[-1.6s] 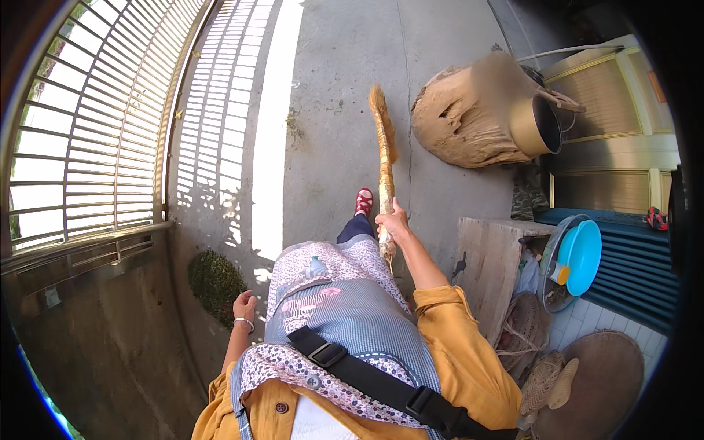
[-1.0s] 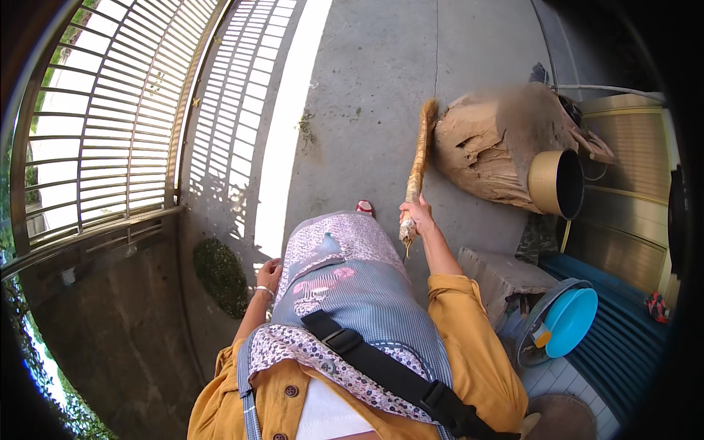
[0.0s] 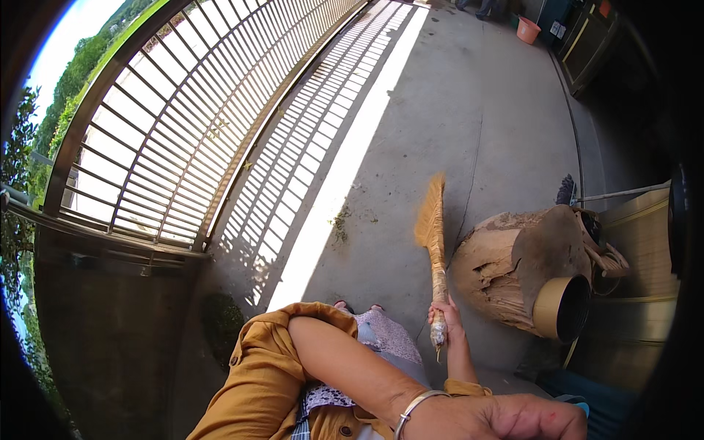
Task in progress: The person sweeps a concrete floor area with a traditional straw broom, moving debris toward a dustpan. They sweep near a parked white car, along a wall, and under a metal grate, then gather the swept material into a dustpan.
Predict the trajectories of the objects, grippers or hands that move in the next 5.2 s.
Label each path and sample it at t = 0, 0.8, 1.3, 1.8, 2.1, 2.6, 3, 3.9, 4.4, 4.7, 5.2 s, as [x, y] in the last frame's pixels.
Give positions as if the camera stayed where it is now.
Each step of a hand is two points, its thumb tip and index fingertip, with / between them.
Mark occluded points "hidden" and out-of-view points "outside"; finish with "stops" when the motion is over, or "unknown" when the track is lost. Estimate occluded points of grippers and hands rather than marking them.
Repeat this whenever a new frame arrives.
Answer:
straw broom: [437, 255] [452, 215] [449, 195] [484, 179] [465, 161] [506, 186] [467, 159] [524, 144] [557, 147] [529, 140] [560, 134]
left hand: outside [539, 153]/[566, 165] [521, 89]/[546, 99] [516, 121]/[520, 127] [527, 118]/[530, 123] [392, 191]/[391, 190] [374, 219]/[373, 225] [427, 135]/[426, 139] [442, 123]/[441, 127] [430, 135]/[428, 139] [480, 123]/[479, 126]
right hand: [434, 304]/[439, 291] [430, 250]/[438, 244] [449, 232]/[449, 228] [469, 203]/[477, 203] [480, 200]/[478, 195] [488, 205]/[500, 203] [477, 189]/[476, 185] [518, 159]/[522, 165] [543, 153]/[547, 156] [526, 158]/[531, 160] [553, 144]/[557, 148]

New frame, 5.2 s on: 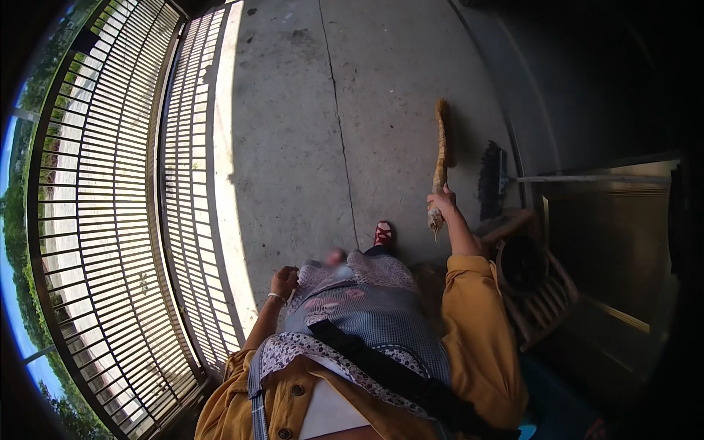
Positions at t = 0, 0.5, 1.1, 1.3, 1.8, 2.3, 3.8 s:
straw broom: [442, 163] [333, 190] [412, 177] [388, 170] [391, 172] [426, 139] [369, 71]
left hand: [295, 272]/[297, 271] [290, 289]/[292, 288] [310, 292]/[311, 290] [307, 275]/[308, 274] [315, 275]/[315, 273] [320, 244]/[322, 243] [310, 176]/[312, 178]
right hand: [428, 200]/[442, 186] [370, 232]/[370, 208] [425, 229]/[427, 203] [430, 225]/[426, 196] [399, 222]/[407, 199] [442, 199]/[448, 180] [369, 102]/[379, 94]

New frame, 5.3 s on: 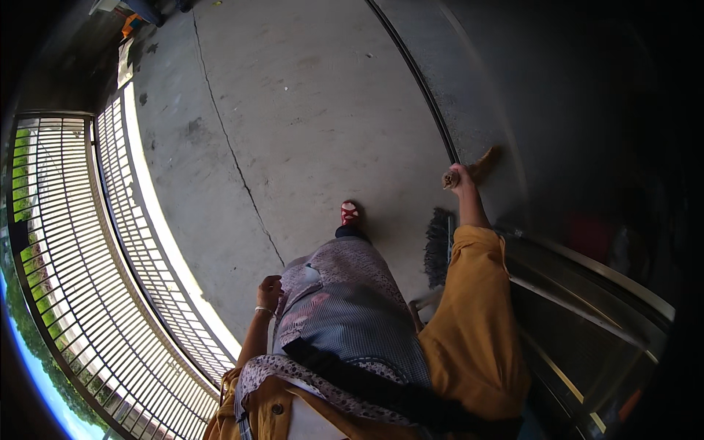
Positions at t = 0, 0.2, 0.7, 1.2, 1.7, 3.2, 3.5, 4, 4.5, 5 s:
straw broom: [477, 167] [438, 138] [265, 167] [259, 116] [204, 226] [273, 48] [224, 111] [214, 74] [209, 70] [213, 8]
left hand: [278, 283]/[280, 278] [278, 283]/[280, 279] [262, 280]/[264, 277] [236, 267]/[239, 264] [245, 296]/[248, 294] [239, 233]/[243, 232] [245, 239]/[247, 239] [221, 198]/[225, 198] [202, 162]/[206, 163] [175, 126]/[178, 126]
right hand: [450, 165]/[454, 169] [414, 155]/[418, 157] [299, 202]/[300, 175] [272, 152]/[282, 129] [232, 234]/[230, 215] [280, 79]/[291, 61] [249, 134]/[251, 113] [248, 88]/[251, 73] [222, 90]/[232, 74] [227, 19]/[239, 14]

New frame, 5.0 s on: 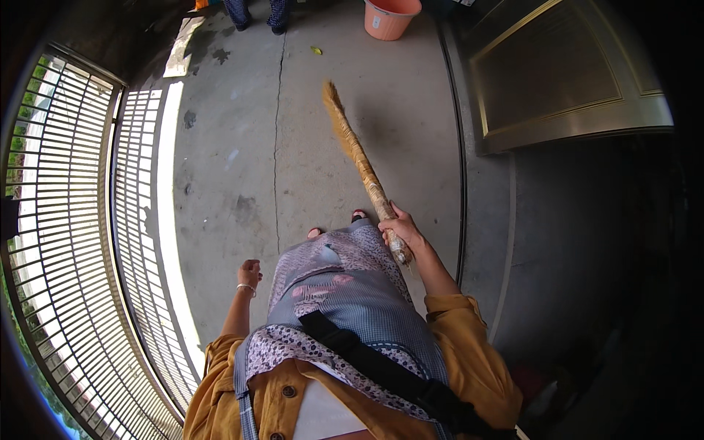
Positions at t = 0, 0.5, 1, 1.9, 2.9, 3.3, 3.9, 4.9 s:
straw broom: [362, 165] [417, 122] [410, 65] [313, 90] [242, 163] [215, 117] [218, 63] [168, 90]
left hand: [258, 264]/[261, 263] [290, 228]/[291, 228] [305, 214]/[306, 214] [286, 239]/[288, 238] [289, 274]/[291, 273] [271, 269]/[273, 268] [228, 193]/[231, 193] [183, 199]/[186, 199]
right hand: [382, 225]/[386, 202] [416, 154]/[418, 151] [401, 88]/[404, 86] [343, 112]/[343, 96] [271, 184]/[273, 167] [248, 124]/[248, 111] [247, 62]/[248, 54] [191, 84]/[192, 78]

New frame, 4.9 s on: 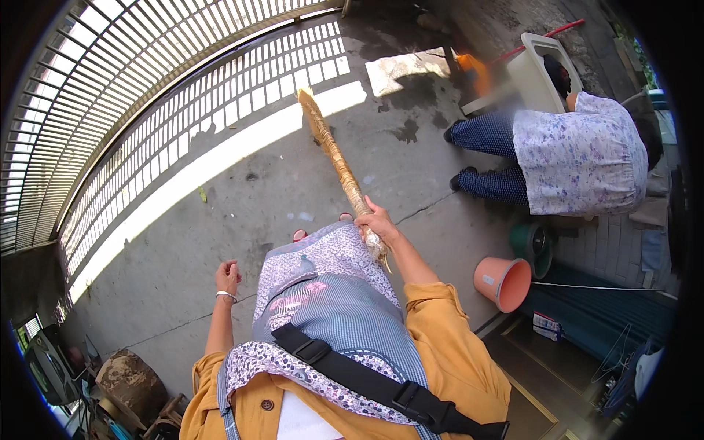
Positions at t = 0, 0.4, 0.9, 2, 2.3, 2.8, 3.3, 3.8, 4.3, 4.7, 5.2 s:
straw broom: [342, 170] [399, 120] [362, 91] [308, 172] [240, 229] [272, 145] [198, 152] [164, 171] [168, 195] [150, 257] [170, 225]
left hand: [235, 266]/[237, 265] [265, 278]/[266, 277] [284, 250]/[284, 248] [286, 311]/[286, 309] [274, 341]/[274, 338] [272, 340]/[272, 339] [238, 311]/[237, 310] [253, 331]/[260, 333] [237, 339]/[236, 338] [232, 367]/[233, 365] [209, 362]/[210, 360]
right hand: [358, 221]/[367, 196] [392, 155]/[405, 140] [383, 128]/[384, 107] [304, 214]/[318, 194] [256, 257]/[261, 233] [276, 180]/[284, 168] [222, 176]/[226, 153] [175, 190]/[177, 175] [189, 225]/[192, 205] [170, 277]/[171, 269] [182, 246]/[183, 243]

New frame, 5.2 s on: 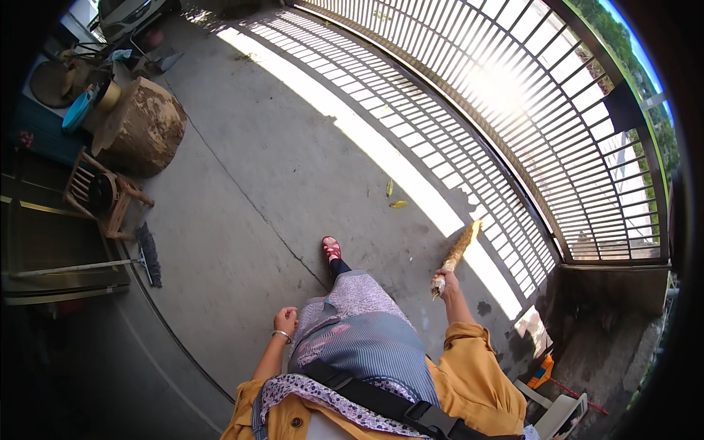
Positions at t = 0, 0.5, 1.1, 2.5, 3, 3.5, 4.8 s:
straw broom: [455, 255] [380, 178] [389, 294] [317, 205] [333, 223] [410, 297] [330, 171]
left hand: [292, 311]/[293, 309] [250, 265]/[251, 264] [206, 232]/[209, 233] [203, 231]/[205, 232] [207, 234]/[209, 235] [208, 232]/[209, 232] [211, 226]/[213, 226]
right hand: [436, 270]/[438, 270] [374, 218]/[382, 212] [356, 306]/[366, 305] [289, 240]/[315, 238] [314, 263]/[331, 256] [379, 301]/[390, 304] [318, 219]/[339, 210]

